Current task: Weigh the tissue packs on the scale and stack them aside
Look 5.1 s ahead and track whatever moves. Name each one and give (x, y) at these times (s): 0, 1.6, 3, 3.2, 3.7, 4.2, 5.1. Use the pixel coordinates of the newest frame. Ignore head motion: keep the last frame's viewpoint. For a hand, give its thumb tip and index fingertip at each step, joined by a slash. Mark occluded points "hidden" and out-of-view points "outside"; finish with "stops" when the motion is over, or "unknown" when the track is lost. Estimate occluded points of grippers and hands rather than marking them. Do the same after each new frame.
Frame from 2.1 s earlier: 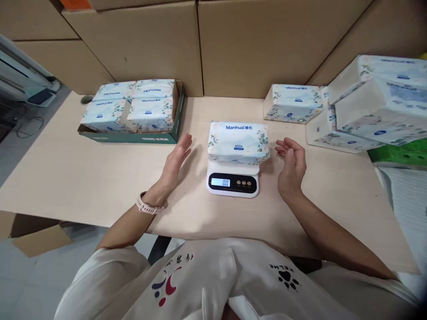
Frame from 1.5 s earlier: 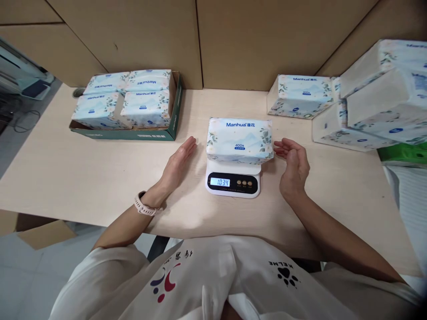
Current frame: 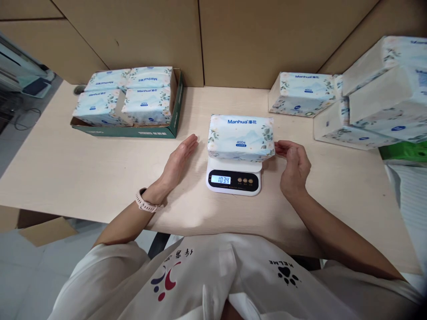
Manhua floral tissue pack: (241, 137) (127, 44) (145, 63) stops
Manhua floral tissue pack: (302, 94) (302, 94) (277, 84) (257, 90) (239, 135) stops
right hand: (293, 146)/(278, 144) (140, 39)/(145, 25) (306, 79)/(292, 75) (303, 109)/(294, 82) (276, 146)/(267, 128) (294, 146)/(277, 138) (293, 146)/(273, 142)

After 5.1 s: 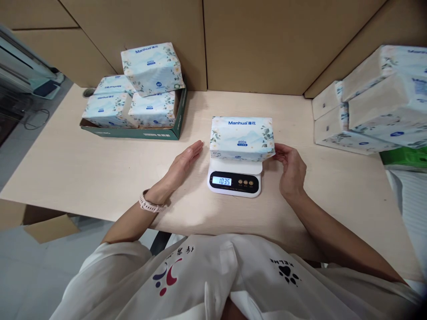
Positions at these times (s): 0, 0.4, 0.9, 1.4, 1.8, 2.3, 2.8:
left hand: (191, 145)/(203, 139) (192, 145)/(203, 139) (191, 145)/(203, 140) (191, 145)/(203, 140) (192, 146)/(203, 140) (192, 145)/(203, 140) (203, 149)/(208, 135)

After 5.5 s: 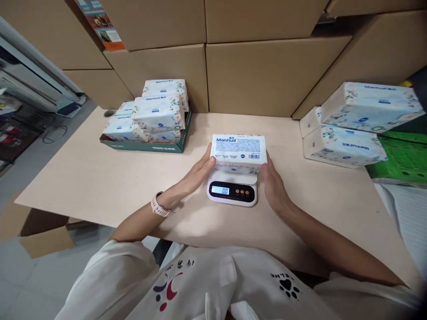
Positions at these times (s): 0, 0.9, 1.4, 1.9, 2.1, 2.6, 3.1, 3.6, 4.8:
right hand: (264, 162)/(255, 144) (278, 160)/(267, 159) (279, 161)/(267, 161) (280, 161)/(268, 161) (279, 161)/(268, 160) (281, 161)/(268, 161) (282, 161)/(270, 163) (282, 162)/(269, 164) (274, 164)/(259, 160)

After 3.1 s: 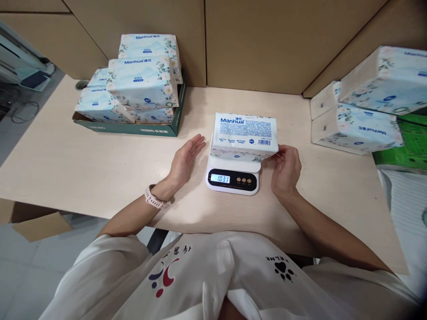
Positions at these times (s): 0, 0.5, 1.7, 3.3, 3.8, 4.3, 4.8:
Manhua tissue pack with barcode: (244, 136) (244, 136) (244, 137) (85, 58) stops
Manhua floral tissue pack: (387, 79) (387, 79) (387, 79) (387, 79) (364, 76) (320, 70) (243, 136)
left hand: (191, 138)/(203, 134) (191, 139)/(203, 134) (210, 146)/(213, 125) unknown
right hand: (289, 147)/(274, 149) (289, 148)/(274, 149) (282, 151)/(263, 145) outside unknown

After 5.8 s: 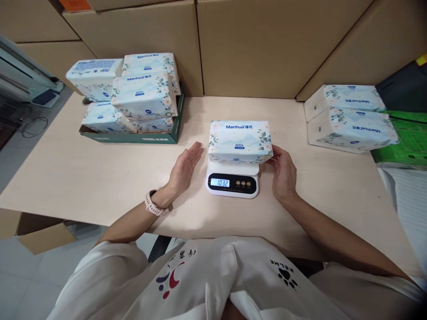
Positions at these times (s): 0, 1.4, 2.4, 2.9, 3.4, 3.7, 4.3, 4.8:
Manhua floral tissue pack: (240, 141) (240, 141) (240, 140) (98, 67) (86, 103) (83, 97) stops
Manhua floral tissue pack: (352, 130) (352, 130) (352, 130) (352, 130) (352, 130) (352, 130) (351, 131) (266, 125)
right hand: (283, 152)/(269, 146) (287, 153)/(273, 157) (275, 150)/(264, 147) (156, 109)/(149, 88) (115, 191)/(108, 178) (310, 135)/(319, 116) unknown

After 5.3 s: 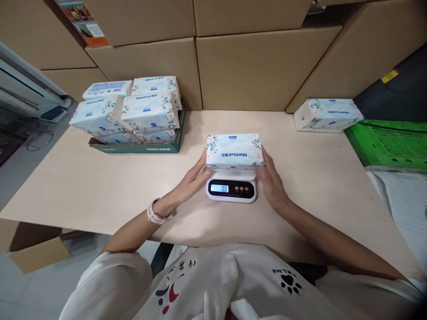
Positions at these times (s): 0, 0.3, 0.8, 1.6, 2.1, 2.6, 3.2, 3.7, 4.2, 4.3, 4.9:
Manhua floral tissue pack: (234, 151) (236, 152) (236, 152) (236, 152) (236, 152) (236, 152) (236, 151) (160, 46) (147, 74) (145, 69) (145, 69)
left hand: (212, 170)/(213, 146) (199, 163)/(202, 147) (189, 156)/(200, 150) (190, 157)/(201, 152) (193, 160)/(203, 155) (196, 163)/(205, 153) unknown
right hand: (257, 167)/(258, 144) (274, 162)/(265, 148) (275, 160)/(261, 152) (277, 161)/(263, 156) (280, 164)/(264, 164) (280, 164)/(263, 159) (266, 164)/(256, 155) (194, 80)/(186, 63) unknown

